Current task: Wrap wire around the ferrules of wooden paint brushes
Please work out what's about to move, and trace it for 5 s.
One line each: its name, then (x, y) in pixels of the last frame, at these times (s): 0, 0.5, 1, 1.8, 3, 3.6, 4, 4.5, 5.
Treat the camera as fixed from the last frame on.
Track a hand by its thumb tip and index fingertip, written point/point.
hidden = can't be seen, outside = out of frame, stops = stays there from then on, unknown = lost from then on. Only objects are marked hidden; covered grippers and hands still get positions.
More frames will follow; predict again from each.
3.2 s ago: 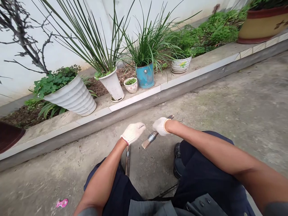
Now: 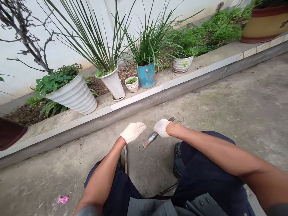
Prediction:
wooden brush handle wound with wire: (158, 133) (152, 121) (163, 123) (157, 109) (158, 109) (159, 124) (159, 109) (158, 128) (159, 113)
wooden brush handle wound with wire: (126, 158) (126, 158) (128, 159) (128, 160) (135, 161) (132, 158) stops
right hand: (163, 135)/(160, 134) (152, 127)/(155, 125) (167, 125)/(164, 124) (158, 112)/(158, 112) (159, 113)/(159, 112) (163, 130)/(163, 129) (160, 112)/(160, 111) (163, 131)/(162, 130) (161, 116)/(160, 115)

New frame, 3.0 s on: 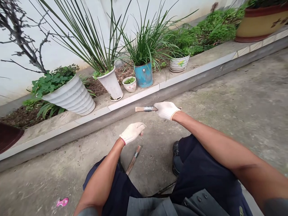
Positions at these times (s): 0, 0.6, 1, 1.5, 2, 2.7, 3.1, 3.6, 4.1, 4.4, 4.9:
wooden brush handle wound with wire: (156, 109) (157, 123) (157, 108) (156, 127) (157, 112) (154, 119) (158, 113) (155, 134) (156, 117) (156, 130) (150, 118)
wooden brush handle wound with wire: (134, 160) (130, 158) (130, 158) (128, 157) (129, 158) (129, 158) (130, 159) stops
left hand: (144, 126)/(143, 133) (144, 127)/(144, 131) (143, 126)/(141, 133) (142, 127)/(141, 133) (144, 128)/(142, 135) (144, 126)/(142, 134) (146, 129)/(145, 135) (146, 131)/(145, 135) (147, 132)/(146, 136) (145, 130)/(144, 134) (146, 129)/(144, 136)
right hand: (157, 113)/(157, 112) (161, 130)/(161, 128) (158, 111)/(157, 111) (161, 130)/(160, 130) (159, 115)/(158, 115) (155, 126)/(157, 124) (160, 116)/(158, 115) (160, 138)/(159, 136) (158, 121)/(156, 119) (160, 132)/(158, 132) (150, 124)/(152, 123)

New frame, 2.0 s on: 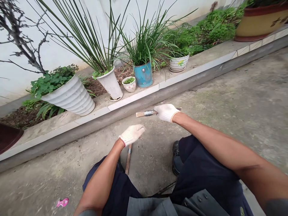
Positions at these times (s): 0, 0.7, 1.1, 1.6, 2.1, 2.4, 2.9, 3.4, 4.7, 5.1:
wooden brush handle wound with wire: (157, 112) (153, 119) (158, 113) (155, 134) (156, 117) (156, 130) (150, 118) (155, 129) hidden (152, 119)
right hand: (159, 115)/(158, 115) (155, 126)/(157, 124) (160, 116)/(158, 115) (160, 138)/(159, 136) (157, 121)/(156, 119) (159, 132)/(158, 132) (150, 124)/(152, 123) (159, 131)/(157, 130) unknown

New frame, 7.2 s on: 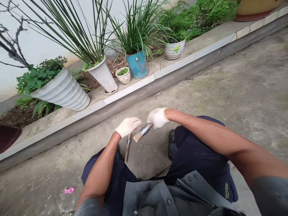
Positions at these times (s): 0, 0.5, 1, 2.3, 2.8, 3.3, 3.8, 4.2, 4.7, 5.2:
wooden brush handle wound with wire: (149, 127) (147, 108) (149, 112) hidden (146, 107) (145, 107) (145, 107) (154, 118) (149, 127) (153, 106)
wooden brush handle wound with wire: (128, 148) (127, 150) (125, 152) (125, 152) (126, 151) (125, 152) (124, 152) (124, 152) (121, 152) (124, 154)
left hand: (140, 122)/(139, 128) (145, 124)/(145, 130) (144, 127)/(144, 130) (142, 126)/(142, 128) (142, 124)/(141, 131) (142, 125)/(141, 128) (141, 123)/(140, 130) (141, 124)/(141, 128) (139, 122)/(137, 129) (144, 126)/(145, 129)
right hand: (156, 128)/(155, 127) (148, 114)/(150, 112) (152, 116)/(151, 114) unknown

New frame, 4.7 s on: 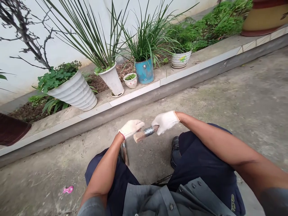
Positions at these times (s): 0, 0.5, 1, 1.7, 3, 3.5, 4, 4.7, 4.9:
wooden brush handle wound with wire: (154, 129) (158, 110) (157, 112) (155, 114) (156, 136) (150, 109) (157, 131) (156, 112) hidden
wooden brush handle wound with wire: (126, 152) (128, 153) (127, 152) (129, 153) stops
thin metal wire: hidden hidden (143, 133) hidden hidden (148, 117) hidden hidden hidden
left hand: (144, 124)/(141, 130) (149, 128)/(150, 132) (144, 122)/(143, 127) (147, 126)/(147, 131) (145, 125)/(145, 129) (149, 127)/(148, 132) (148, 126)/(147, 130) (150, 129)/(149, 135) (149, 128)/(148, 133)
right hand: (160, 134)/(160, 132) (160, 114)/(159, 112) unknown

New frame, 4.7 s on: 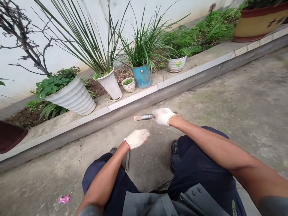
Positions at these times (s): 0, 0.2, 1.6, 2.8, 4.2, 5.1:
wooden brush handle wound with wire: (154, 116) hidden (154, 126) (152, 114) (157, 132) (158, 127)
left hand: (148, 134)/(147, 140) (147, 133)/(147, 137) (146, 131)/(145, 136) (145, 132)/(144, 137) (145, 132)/(145, 136) (143, 129)/(142, 135)

